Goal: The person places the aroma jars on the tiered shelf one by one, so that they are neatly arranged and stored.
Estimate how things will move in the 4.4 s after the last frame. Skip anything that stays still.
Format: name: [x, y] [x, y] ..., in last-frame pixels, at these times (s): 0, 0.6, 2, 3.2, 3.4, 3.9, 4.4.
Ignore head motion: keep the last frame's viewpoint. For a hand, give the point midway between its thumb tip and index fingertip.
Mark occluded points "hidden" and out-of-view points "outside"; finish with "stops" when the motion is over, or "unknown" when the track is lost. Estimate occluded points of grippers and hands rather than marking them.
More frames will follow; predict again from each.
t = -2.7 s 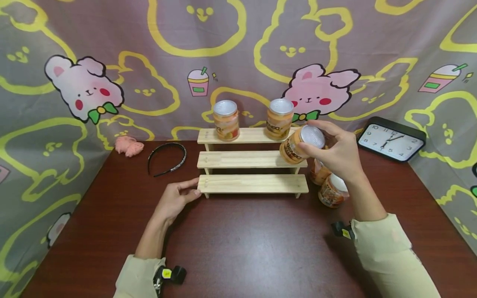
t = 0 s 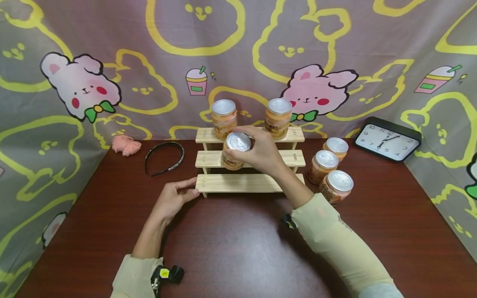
orange aroma jar with silver lid: [236, 151] [231, 149] [229, 149] [224, 148] stops
right hand: [229, 142] [223, 142] [222, 140] [218, 138] [218, 136] [240, 133] [261, 132]

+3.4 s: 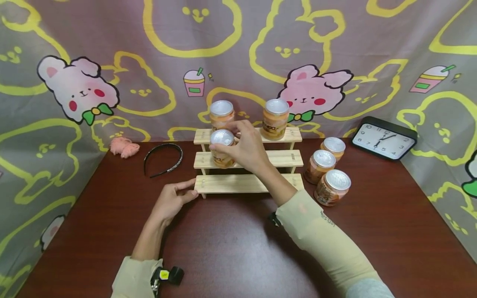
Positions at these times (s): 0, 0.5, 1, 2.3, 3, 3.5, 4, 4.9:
right hand: [216, 137] [237, 134] [259, 133] [306, 127] [328, 132] [334, 136] [331, 140] [332, 140]

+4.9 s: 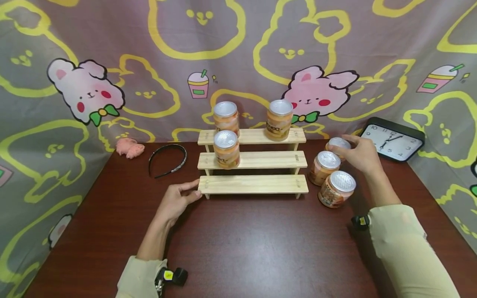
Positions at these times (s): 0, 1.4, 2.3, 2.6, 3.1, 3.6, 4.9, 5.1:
orange aroma jar with silver lid: [337, 150] [338, 149] [342, 138] [343, 135] [337, 136] [326, 139] [300, 145] [296, 145]
right hand: [336, 141] [338, 142] [347, 129] [347, 125] [343, 125] [332, 128] [301, 134] [297, 134]

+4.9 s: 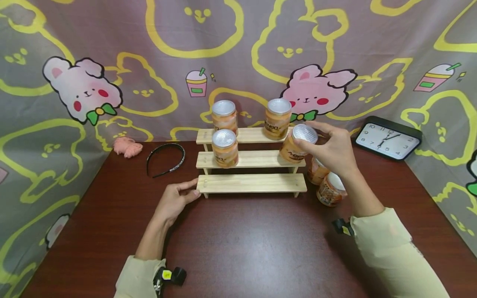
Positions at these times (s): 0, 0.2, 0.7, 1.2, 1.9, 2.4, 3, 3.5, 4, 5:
orange aroma jar with silver lid: [298, 144] [294, 144] [287, 145] [282, 147] stops
right hand: [300, 133] [296, 133] [288, 135] [282, 135] [277, 134] [278, 136] [286, 136] [304, 138] [315, 144] [320, 157]

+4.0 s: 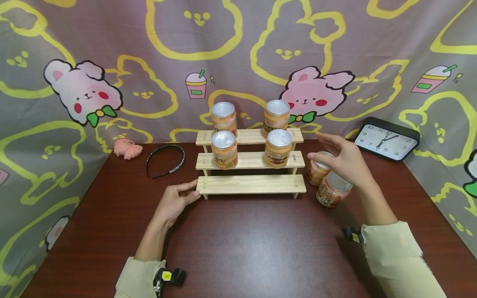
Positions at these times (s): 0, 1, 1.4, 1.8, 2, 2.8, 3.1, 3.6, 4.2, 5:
orange aroma jar with silver lid: [320, 169] [320, 169] [322, 167] [323, 163] [323, 162] [323, 153] [319, 155] [307, 160] [290, 170] [261, 179]
right hand: [314, 145] [318, 158] [321, 158] [322, 153] [321, 151] [323, 143] [318, 144] [305, 151] [288, 161] [257, 172]

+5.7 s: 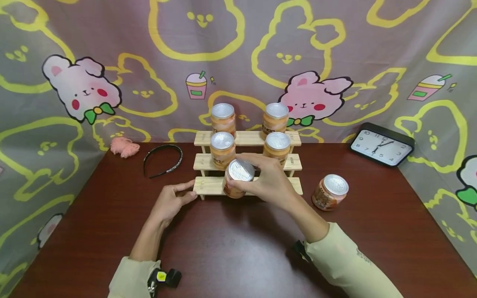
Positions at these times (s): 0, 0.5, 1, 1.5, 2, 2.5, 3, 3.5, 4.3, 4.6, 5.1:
orange aroma jar with silver lid: [238, 178] [228, 178] [223, 179] stops
right hand: [231, 171] [220, 171] [216, 173] [213, 173] [213, 174] [226, 171] [251, 168] [268, 169] [295, 167] [304, 169] [316, 176]

